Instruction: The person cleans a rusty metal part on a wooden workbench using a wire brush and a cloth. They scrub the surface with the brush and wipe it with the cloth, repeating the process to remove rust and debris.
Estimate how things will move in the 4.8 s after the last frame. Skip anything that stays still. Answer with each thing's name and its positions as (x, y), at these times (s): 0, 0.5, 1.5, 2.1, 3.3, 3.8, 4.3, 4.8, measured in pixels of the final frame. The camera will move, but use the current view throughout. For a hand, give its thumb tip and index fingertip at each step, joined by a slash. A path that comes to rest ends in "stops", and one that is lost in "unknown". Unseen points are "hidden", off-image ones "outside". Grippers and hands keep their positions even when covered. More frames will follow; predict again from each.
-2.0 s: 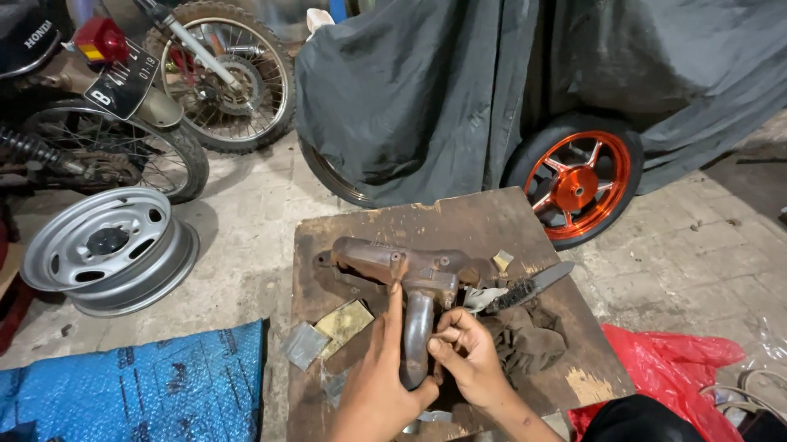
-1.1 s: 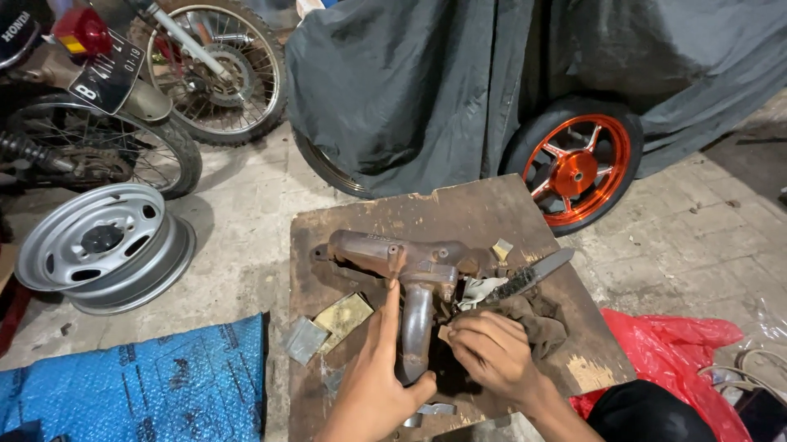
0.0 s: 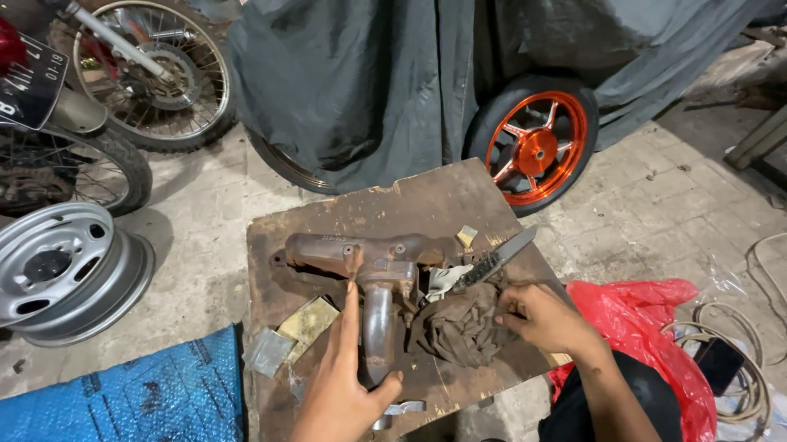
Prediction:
dirty brown cloth: (460, 325) (462, 329) (482, 313) stops
small brown sandpaper piece: hidden hidden (390, 344) (392, 333) (398, 322) (398, 330) stops
right hand: (496, 319)/(503, 321) (481, 320)/(497, 327) (389, 346)/(393, 342) (387, 339)/(392, 332) (393, 325)/(393, 323) (392, 333)/(392, 327) (390, 338)/(393, 325) (394, 331)/(400, 333)

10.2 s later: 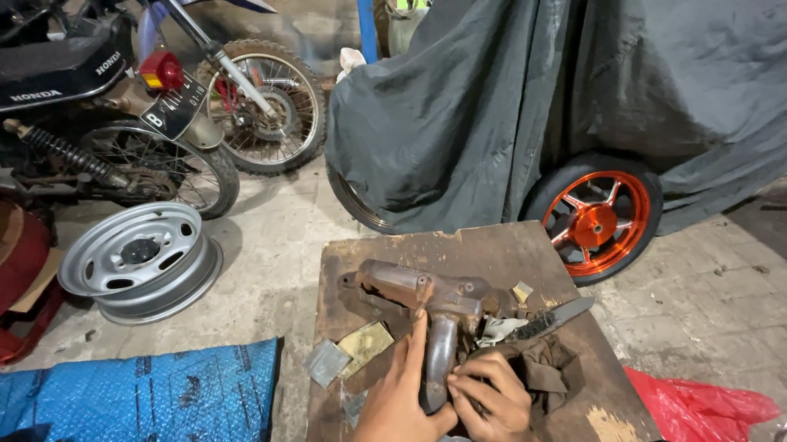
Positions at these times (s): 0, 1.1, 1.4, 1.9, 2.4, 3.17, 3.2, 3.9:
right hand: (450, 379)/(446, 377) (453, 388)/(451, 384) (453, 381)/(452, 375) (450, 387)/(446, 382) (448, 386)/(447, 381) (449, 374)/(451, 374) (449, 375)/(451, 374) (440, 381)/(465, 371)

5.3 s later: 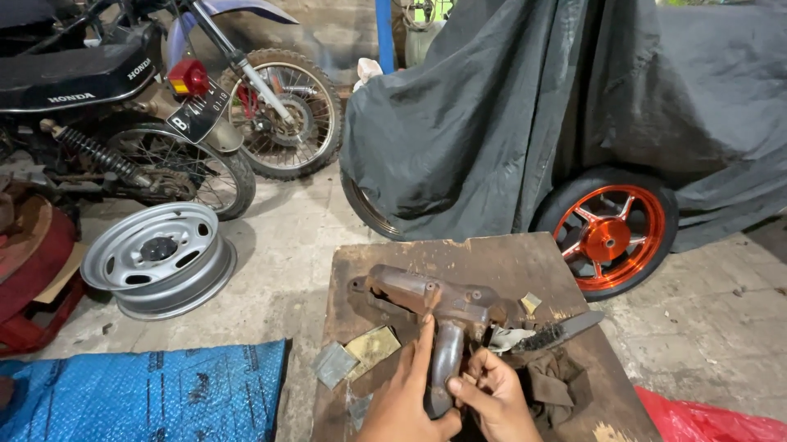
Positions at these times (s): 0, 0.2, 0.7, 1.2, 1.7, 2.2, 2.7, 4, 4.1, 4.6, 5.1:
right hand: (450, 376)/(476, 379) (453, 370)/(474, 380) (449, 375)/(477, 381) (450, 378)/(478, 384) (455, 370)/(479, 382) (454, 372)/(481, 383) (454, 371)/(484, 385) (451, 374)/(461, 369) (451, 376)/(462, 371) (451, 384)/(464, 375) (458, 373)/(468, 373)

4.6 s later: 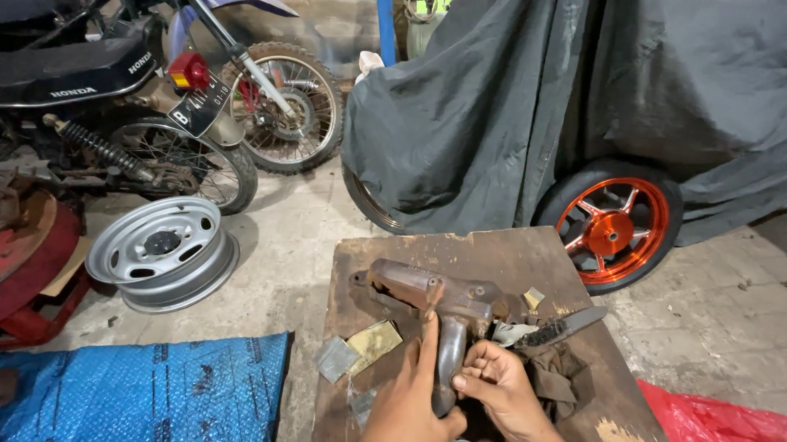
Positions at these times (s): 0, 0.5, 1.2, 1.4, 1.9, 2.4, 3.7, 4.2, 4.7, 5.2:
rusty metal exhaust manifold: (450, 304) (448, 300) (446, 299) (447, 303) (452, 316) (451, 322) (443, 305) stops
small brown sandpaper piece: (461, 376) (467, 368) (472, 356) (465, 366) (467, 365) (467, 354) (460, 382) (454, 388) (459, 371) (465, 364)
left hand: (462, 410)/(433, 312) (457, 395)/(432, 309) (458, 402)/(434, 307) (463, 405)/(434, 309) (471, 422)/(437, 321) (468, 431)/(436, 325) (454, 399)/(437, 319) (458, 409)/(436, 323) stops
right hand: (453, 377)/(466, 368) (460, 367)/(470, 367) (464, 354)/(471, 359) (456, 365)/(466, 356) (459, 364)/(465, 359) (462, 354)/(463, 362) (451, 380)/(461, 358) (447, 390)/(460, 363) (452, 371)/(464, 368) (458, 363)/(467, 371)

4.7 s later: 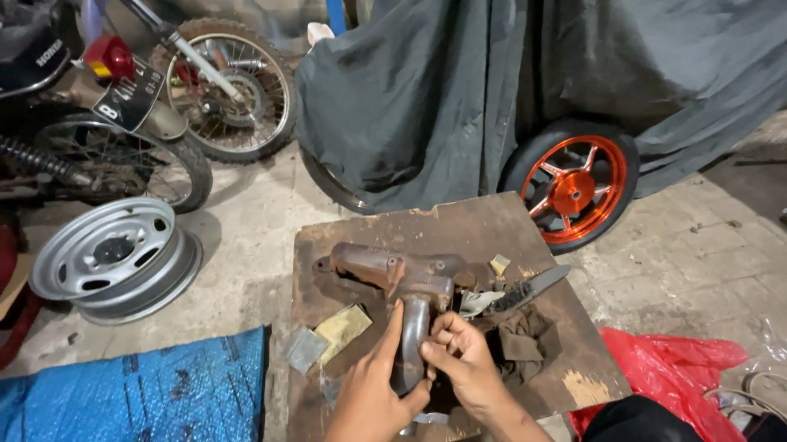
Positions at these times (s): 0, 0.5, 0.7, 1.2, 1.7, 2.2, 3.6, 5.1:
small brown sandpaper piece: (428, 343) (434, 335) (422, 357) (425, 351) (432, 336) stops
right hand: (421, 344)/(433, 340) (426, 335)/(436, 342) (413, 360)/(431, 342) (417, 353)/(430, 334) (425, 333)/(438, 338) (424, 335)/(438, 340) (425, 335)/(433, 337) (424, 342)/(430, 339)

